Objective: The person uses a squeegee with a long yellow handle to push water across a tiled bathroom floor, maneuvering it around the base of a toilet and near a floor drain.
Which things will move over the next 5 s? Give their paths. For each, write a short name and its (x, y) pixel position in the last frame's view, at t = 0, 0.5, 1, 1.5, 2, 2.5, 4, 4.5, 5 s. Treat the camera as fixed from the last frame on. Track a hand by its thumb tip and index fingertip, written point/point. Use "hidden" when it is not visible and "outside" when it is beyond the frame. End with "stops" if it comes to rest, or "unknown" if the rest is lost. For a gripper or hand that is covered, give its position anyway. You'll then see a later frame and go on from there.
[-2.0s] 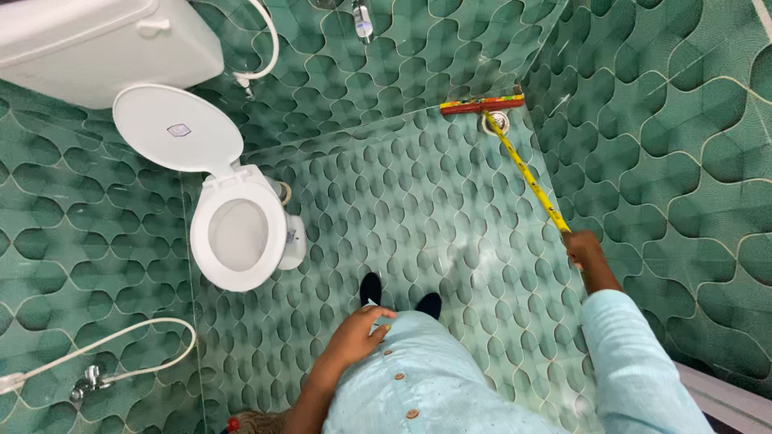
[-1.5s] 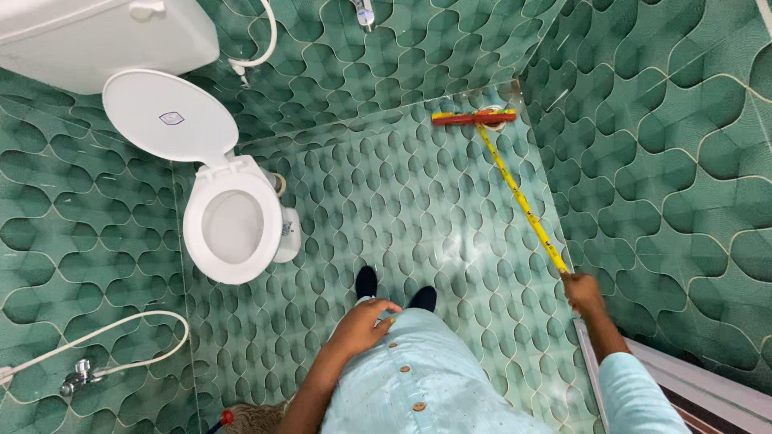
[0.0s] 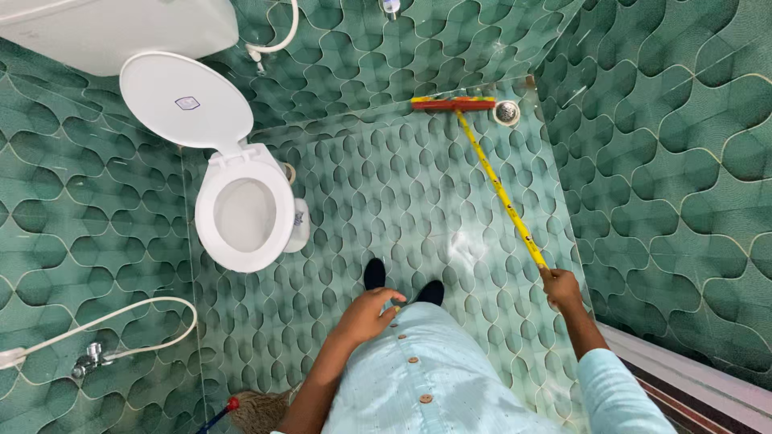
yellow-handled squeegee with red blade: (511, 215) (511, 191) (537, 188) (519, 184) (555, 157) (560, 181) (552, 188) (573, 189) (567, 178)
right hand: (537, 264)/(542, 285) (547, 230)/(550, 243) (569, 230)/(571, 241) (566, 223)/(569, 234) (609, 185)/(607, 200) (613, 224)/(611, 235) (584, 231)/(589, 243) (595, 223)/(599, 238) (585, 217)/(584, 216)

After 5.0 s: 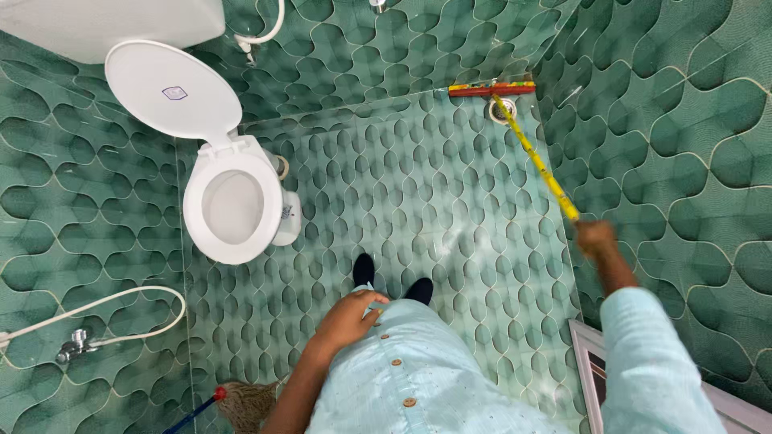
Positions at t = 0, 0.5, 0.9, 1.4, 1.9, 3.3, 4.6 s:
yellow-handled squeegee with red blade: (550, 180) (487, 230) (477, 208) (494, 197) (517, 217) (518, 245) (504, 250)
left hand: (379, 312)/(386, 301) (391, 308)/(398, 297) (372, 306)/(378, 294) (364, 307)/(370, 294) (371, 310)/(376, 299) (387, 314)/(393, 303) (392, 324)/(399, 312)
right hand: (566, 219)/(566, 218) (496, 293)/(493, 293) (490, 259)/(488, 261) (506, 239)/(504, 242) (527, 265)/(526, 273) (532, 317)/(532, 319) (528, 328)/(513, 327)

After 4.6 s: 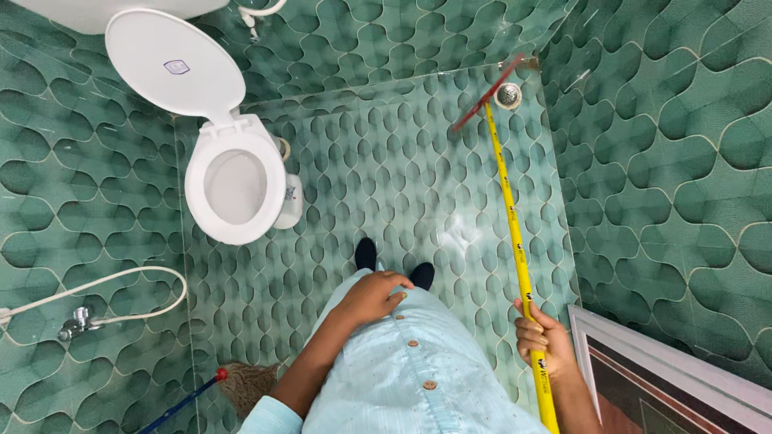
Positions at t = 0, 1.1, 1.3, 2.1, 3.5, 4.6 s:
yellow-handled squeegee with red blade: (514, 229) (434, 194) (435, 175) (393, 195) (377, 148) (334, 143)
left hand: (402, 298)/(409, 287) (412, 298)/(398, 264) (402, 266)/(396, 245) (317, 292)/(316, 262) (309, 217)/(306, 206) (266, 221)/(268, 204)
right hand: (536, 305)/(521, 304) (431, 207)/(425, 225) (426, 189)/(420, 201) (362, 217)/(359, 234) (342, 188)/(339, 190) (301, 201)/(298, 203)

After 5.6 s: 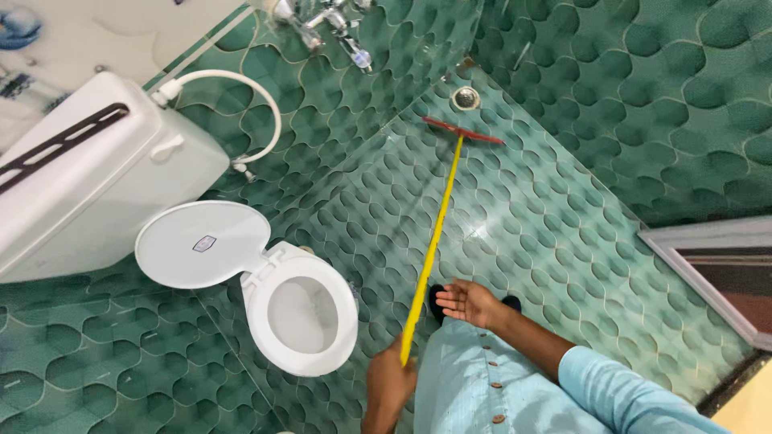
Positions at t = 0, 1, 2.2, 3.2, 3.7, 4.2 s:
yellow-handled squeegee with red blade: (434, 241) (548, 249) (707, 336) (648, 305) (647, 311) (642, 317)
left hand: (414, 360)/(402, 333) (485, 330)/(488, 323) outside (628, 429)/(638, 415) outside outside/(620, 423)
right hand: (454, 280)/(445, 288) (544, 305)/(533, 302) (603, 337)/(616, 336) (572, 321)/(587, 316) (565, 324)/(573, 320) (553, 335)/(571, 327)

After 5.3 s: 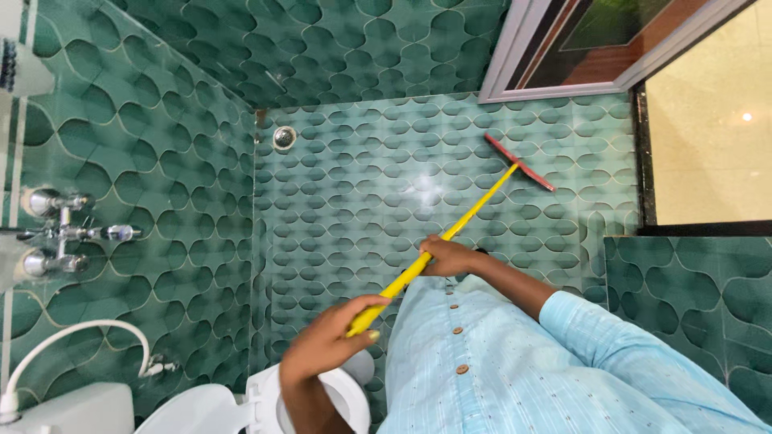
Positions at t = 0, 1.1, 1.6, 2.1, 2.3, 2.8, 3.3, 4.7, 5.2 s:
yellow-handled squeegee with red blade: (456, 228) (480, 210) (532, 196) (567, 194) (547, 200) (469, 226) (422, 240) (573, 218) (463, 227)
left hand: (373, 341)/(384, 303) (410, 276)/(407, 254) (482, 274)/(486, 259) (515, 281)/(524, 265) (490, 276)/(498, 259) (399, 313)/(395, 290) (347, 354)/(347, 337) (511, 307)/(520, 286) (361, 314)/(360, 290)
right hand: (423, 275)/(423, 258) (446, 242)/(441, 229) (488, 221)/(493, 214) (511, 216)/(525, 214) (497, 224)/(505, 215) (435, 257)/(435, 250) (400, 274)/(399, 265) (523, 239)/(531, 235) (425, 255)/(421, 244)

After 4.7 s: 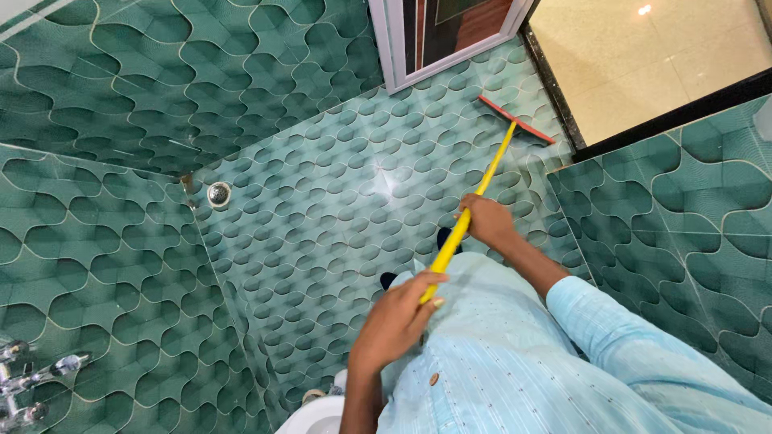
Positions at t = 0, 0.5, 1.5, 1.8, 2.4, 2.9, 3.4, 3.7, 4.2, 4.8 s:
yellow-handled squeegee with red blade: (481, 189) (384, 238) (307, 292) (322, 287) (331, 279) (327, 293) (304, 310) (286, 308) (274, 355) (280, 350)
left hand: (441, 303)/(444, 279) (299, 371)/(291, 347) outside outside (411, 401)/(393, 417) (396, 429)/outside (410, 385)/(397, 407) (378, 363)/(369, 385) outside (381, 427)/outside
right hand: (457, 218)/(463, 212) (371, 271)/(363, 262) (327, 315)/(318, 310) (342, 316)/(337, 307) (356, 301)/(349, 296) (358, 316)/(346, 315) (342, 318)/(332, 320) (328, 305)/(321, 311) (331, 358)/(316, 362) (333, 339)/(327, 339)

